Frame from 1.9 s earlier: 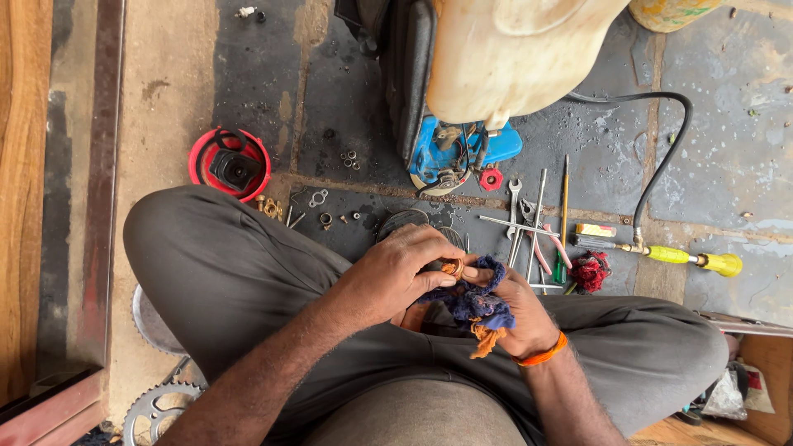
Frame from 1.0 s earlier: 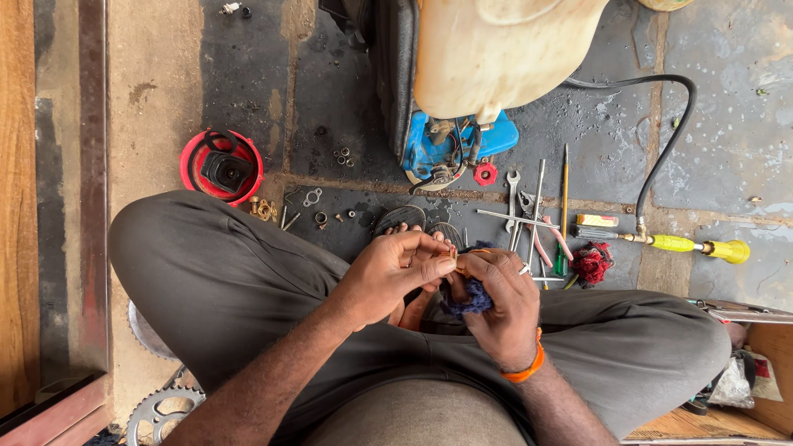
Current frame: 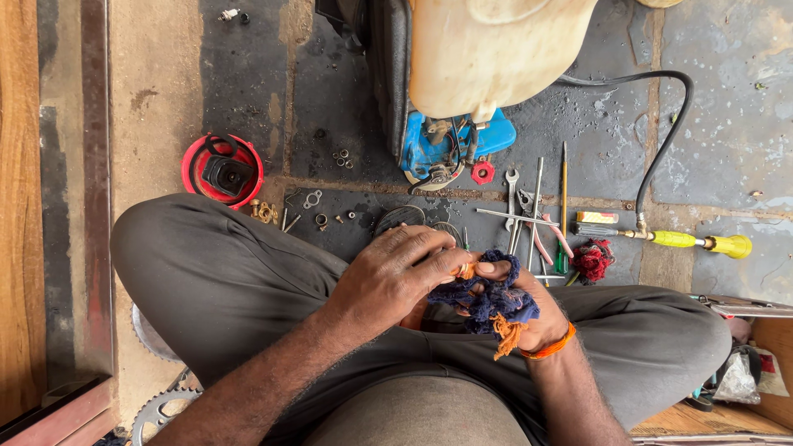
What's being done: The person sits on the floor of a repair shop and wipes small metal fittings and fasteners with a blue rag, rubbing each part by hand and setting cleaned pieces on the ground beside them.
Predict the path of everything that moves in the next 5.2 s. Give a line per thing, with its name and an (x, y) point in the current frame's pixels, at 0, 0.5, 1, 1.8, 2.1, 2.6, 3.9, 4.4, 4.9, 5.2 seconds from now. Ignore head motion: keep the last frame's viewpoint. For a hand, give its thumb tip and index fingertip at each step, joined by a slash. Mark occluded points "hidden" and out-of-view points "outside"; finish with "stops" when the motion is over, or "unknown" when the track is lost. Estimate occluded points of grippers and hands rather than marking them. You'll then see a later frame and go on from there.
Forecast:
blue and orange rag: (488, 300) (487, 280) (495, 249) (447, 273) (475, 265) (517, 250) (519, 239) (481, 247) (473, 261) (430, 283)
small brass ring fitting: (465, 270) (423, 223) (436, 249) (442, 258) (444, 261) (440, 262) hidden (427, 278) (421, 253) (430, 254)
left hand: (450, 283)/(463, 254) (408, 221)/(431, 228) (429, 234)/(451, 245) (436, 252)/(452, 255) (445, 249)/(458, 267) (439, 252)/(464, 246) (425, 230)/(439, 248) (434, 236)/(452, 224) (394, 203)/(440, 206) (397, 208)/(443, 218)
right hand: (484, 265)/(462, 261) (494, 242)/(479, 242) (522, 213)/(495, 212) (455, 290)/(440, 238) (480, 278)/(455, 244) (538, 230)/(521, 211) (516, 238)/(513, 215) (480, 263)/(471, 238) (459, 265)/(471, 249) (428, 304)/(419, 261)

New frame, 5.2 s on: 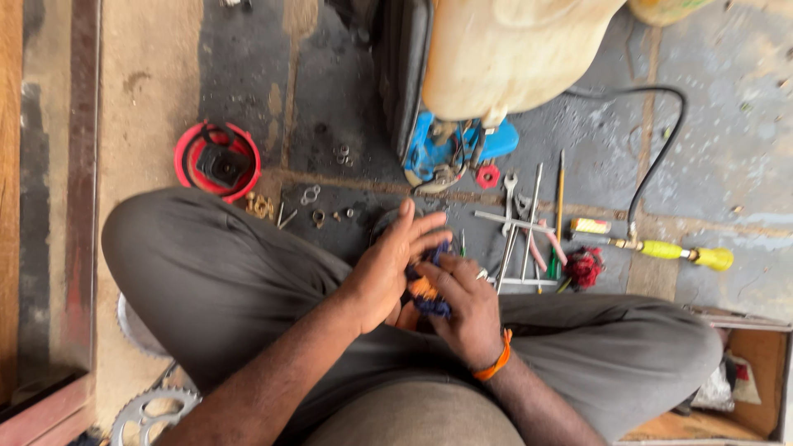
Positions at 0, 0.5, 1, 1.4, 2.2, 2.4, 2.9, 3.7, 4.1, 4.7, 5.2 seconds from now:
blue and orange rag: (430, 285) (459, 269) (477, 294) (477, 293) (488, 323) (494, 333) (485, 332) (477, 334) (483, 326) (461, 342) (488, 343)
small brass ring fitting: (432, 255) (451, 257) (471, 259) hidden hidden hidden hidden hidden (454, 293) (452, 299) (450, 304)
left hand: (402, 208)/(444, 220) (449, 254)/(460, 225) (470, 274)/(475, 250) (470, 261)/(468, 267) (462, 317)/(474, 275) (473, 334)/(472, 287) (462, 302)/(454, 295) (463, 297)/(463, 303) (465, 307)/(473, 272) (455, 296)/(457, 297) (455, 321)/(469, 298)
right hand: (427, 306)/(420, 263) (466, 258)/(453, 243) (479, 282)/(467, 262) (486, 314)/(474, 274) (480, 335)/(472, 311) (485, 338)/(468, 321) (475, 341)/(469, 309) (488, 357)/(464, 308) (485, 321)/(463, 291) (476, 360)/(452, 309) (507, 332)/(478, 307)

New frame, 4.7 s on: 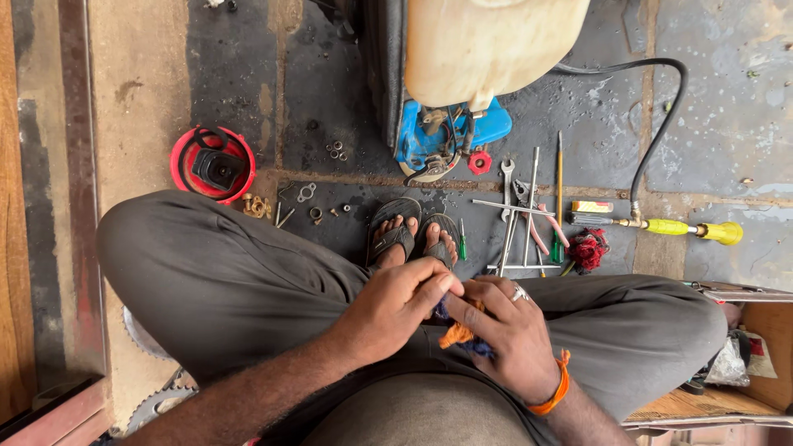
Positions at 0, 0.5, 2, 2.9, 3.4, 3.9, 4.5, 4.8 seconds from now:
blue and orange rag: (461, 330) (489, 330) (481, 290) (548, 242) (454, 260) (491, 239) (440, 232) (451, 254)
small brass ring fitting: (446, 287) (444, 292) (439, 261) (413, 238) (433, 254) (454, 271) hidden hidden
left hand: (450, 284)/(454, 285) (450, 309)/(462, 285) (429, 259)/(446, 251) (405, 226)/(419, 259) (437, 264)/(439, 283) (447, 253)/(430, 294) (431, 254)/(428, 276) (436, 261)/(428, 284)
right hand: (478, 347)/(450, 297) (507, 318)/(477, 294) (473, 292)/(466, 268) (586, 237)/(550, 202) (441, 279)/(440, 250) (503, 231)/(485, 216) (461, 275)/(459, 225) (449, 286)/(441, 238)

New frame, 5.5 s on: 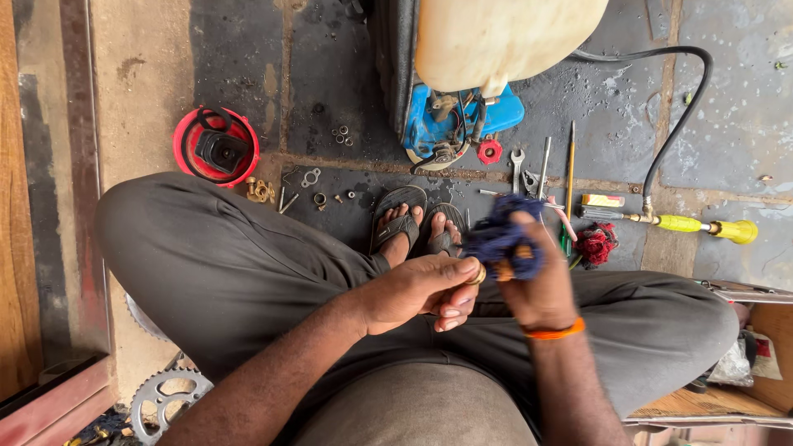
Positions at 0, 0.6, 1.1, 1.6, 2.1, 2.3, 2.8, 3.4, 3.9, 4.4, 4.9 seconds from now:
blue and orange rag: (507, 243) (482, 266) (514, 248) (500, 263) (480, 264) (491, 268) (478, 270) (551, 253) (496, 252) (491, 267) (521, 254)
small brass ring fitting: (476, 273) (464, 260) (455, 250) (469, 272) (460, 272) (470, 273) (470, 273) (470, 273) (457, 254) (470, 273) (449, 245)
left hand: (471, 261)/(452, 297) (450, 247)/(456, 275) (455, 256)/(457, 232) (474, 283)/(468, 264) (459, 278)/(453, 269) (476, 284)/(475, 260) (457, 285)/(455, 269) (469, 283)/(467, 268) (459, 259)/(447, 252) (469, 282)/(457, 267) (441, 229)/(452, 247)
right hand: (521, 216)/(503, 208) (482, 281)/(480, 243) (541, 240)/(507, 222) (500, 255)/(486, 243) (474, 265)/(468, 244) (503, 251)/(485, 234) (469, 272)/(475, 263) (608, 219)/(548, 222) (536, 244)/(498, 224) (482, 269)/(485, 252) (550, 216)/(509, 224)

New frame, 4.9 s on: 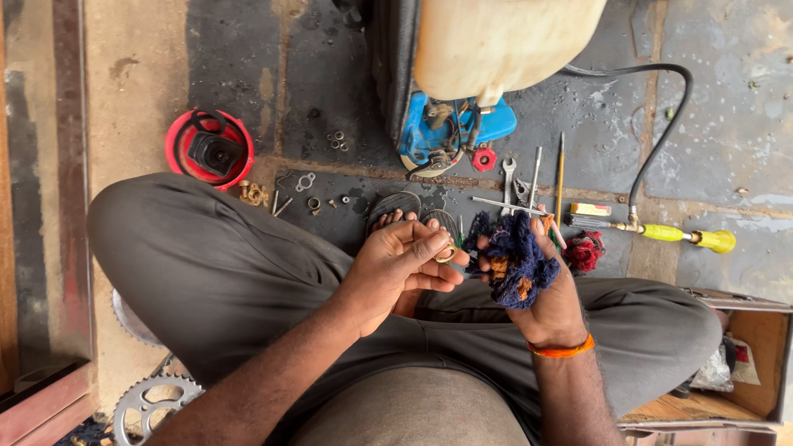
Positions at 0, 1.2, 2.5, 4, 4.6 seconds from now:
blue and orange rag: (513, 260) (495, 255) (490, 289) (437, 279) (431, 303)
small brass ring fitting: (444, 250) (443, 257) (460, 301) hidden hidden
left hand: (436, 234)/(446, 252) (441, 240)/(451, 229) (458, 280)/(459, 303) (435, 238)/(424, 232) (430, 255)/(402, 249)
right hand: (541, 223)/(501, 231) (514, 248)/(497, 231) (478, 291)/(473, 279) (445, 312)/(432, 278) (427, 318)/(417, 280)

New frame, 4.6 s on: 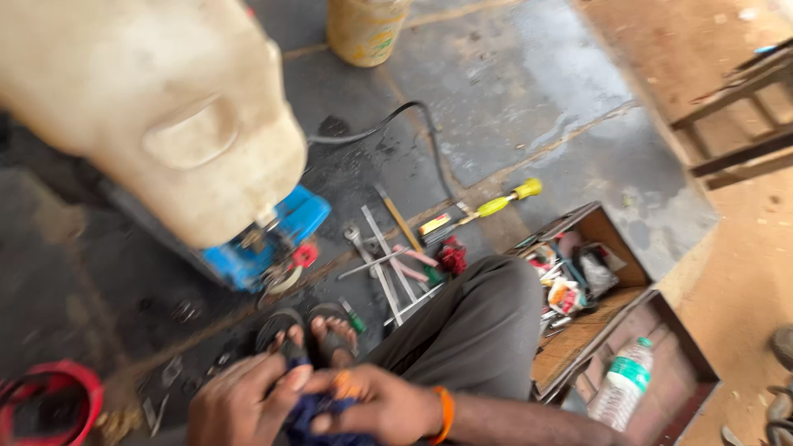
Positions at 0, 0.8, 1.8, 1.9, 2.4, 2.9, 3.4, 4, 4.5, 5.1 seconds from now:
blue and orange rag: (325, 411) (359, 376) (350, 374) (353, 372) (365, 361) (375, 360) (390, 354) (406, 385) (346, 402) (368, 418)
small brass ring fitting: hidden (316, 378) (312, 365) (312, 364) (322, 338) (317, 351) (339, 352) (345, 373) (309, 379) (314, 384)
left hand: (304, 367)/(283, 377) (318, 403)/(307, 381) (310, 381)/(311, 356) (310, 380)/(311, 359) (318, 362)/(319, 340) (327, 358)/(316, 358) (349, 369)/(334, 343) (351, 395)/(334, 369) (308, 390)/(308, 372) (309, 400)/(316, 374)
right hand: (328, 429)/(301, 400) (368, 404)/(338, 387) (374, 399)/(339, 377) (378, 398)/(342, 378) (370, 366)/(355, 330) (374, 379)/(360, 351) (390, 373)/(371, 355) (414, 365)/(378, 367) (362, 418)/(323, 388) (365, 416)/(332, 385)

